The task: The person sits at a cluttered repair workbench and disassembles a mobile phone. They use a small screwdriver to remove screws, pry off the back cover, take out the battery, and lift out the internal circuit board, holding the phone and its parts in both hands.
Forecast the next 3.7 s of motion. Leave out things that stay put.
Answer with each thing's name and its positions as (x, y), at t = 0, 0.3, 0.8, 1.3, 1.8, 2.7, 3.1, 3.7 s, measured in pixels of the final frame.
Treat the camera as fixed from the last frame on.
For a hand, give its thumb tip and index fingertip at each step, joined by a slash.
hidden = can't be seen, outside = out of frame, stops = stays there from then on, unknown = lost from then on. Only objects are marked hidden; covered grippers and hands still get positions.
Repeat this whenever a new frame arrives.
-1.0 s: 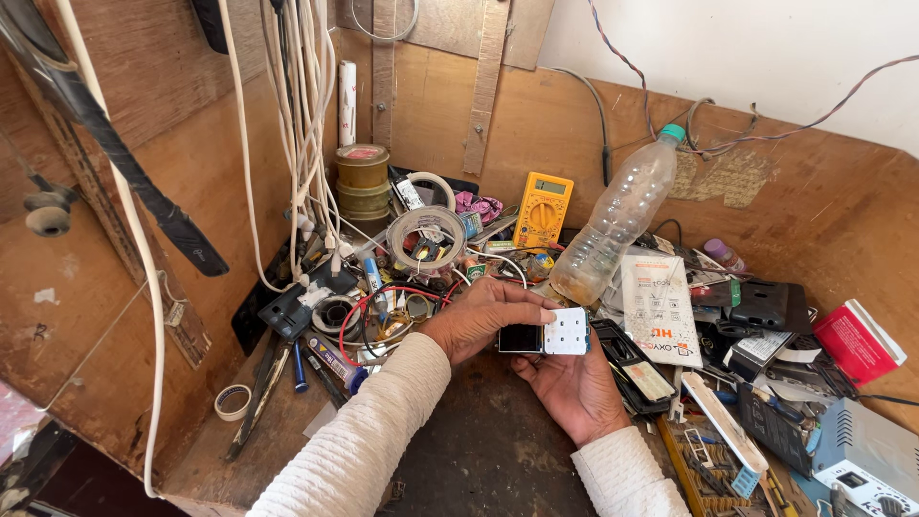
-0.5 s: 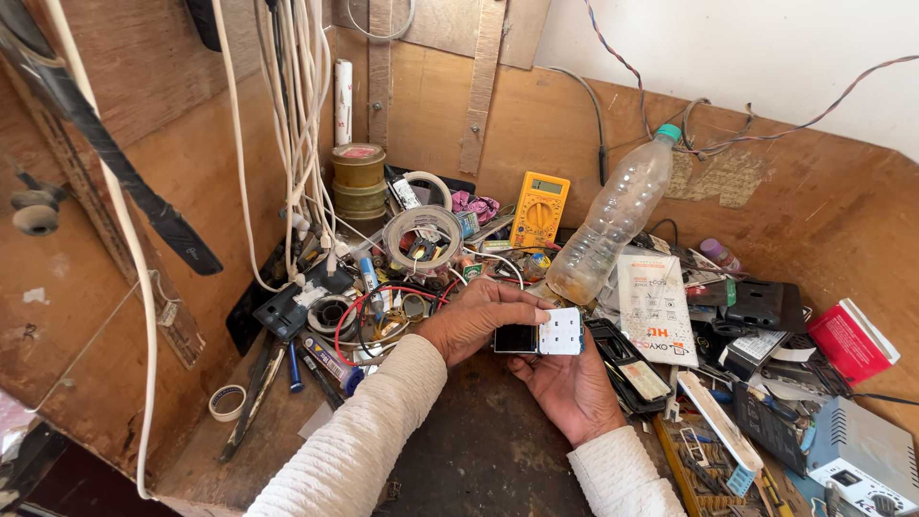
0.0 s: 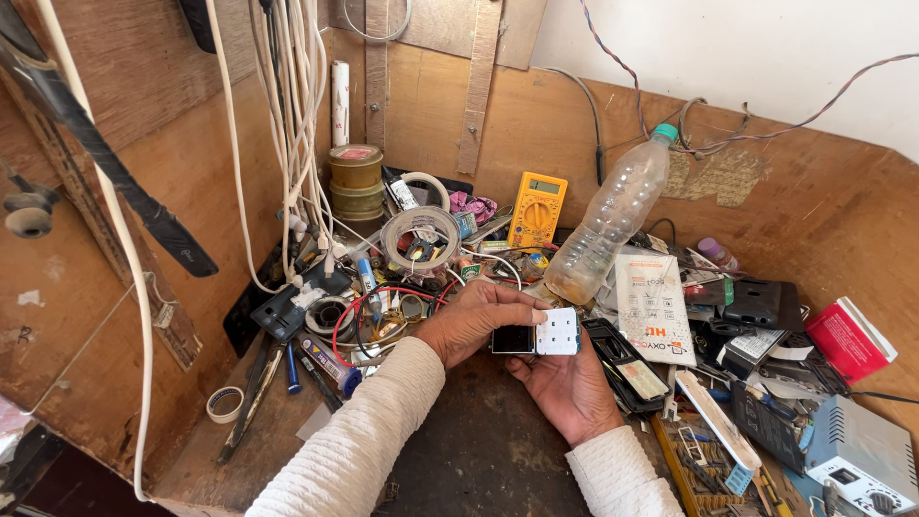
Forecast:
opened mobile phone with black screen and white keypad sheet: (536, 335) (537, 335) (536, 335) (536, 335) (536, 336) (537, 335) (565, 330) (568, 330)
left hand: (535, 317)/(549, 310) (537, 316)/(550, 311) (536, 316)/(549, 311) (536, 317)/(548, 312) (535, 316)/(548, 313) (538, 314)/(552, 310) (525, 263)/(537, 283) (533, 334)/(523, 293)
right hand: (577, 317)/(541, 313) (577, 317)/(541, 313) (577, 316)/(542, 313) (575, 317)/(540, 313) (576, 317)/(542, 312) (577, 315)/(543, 312) (604, 318)/(560, 304) (608, 325)/(568, 303)

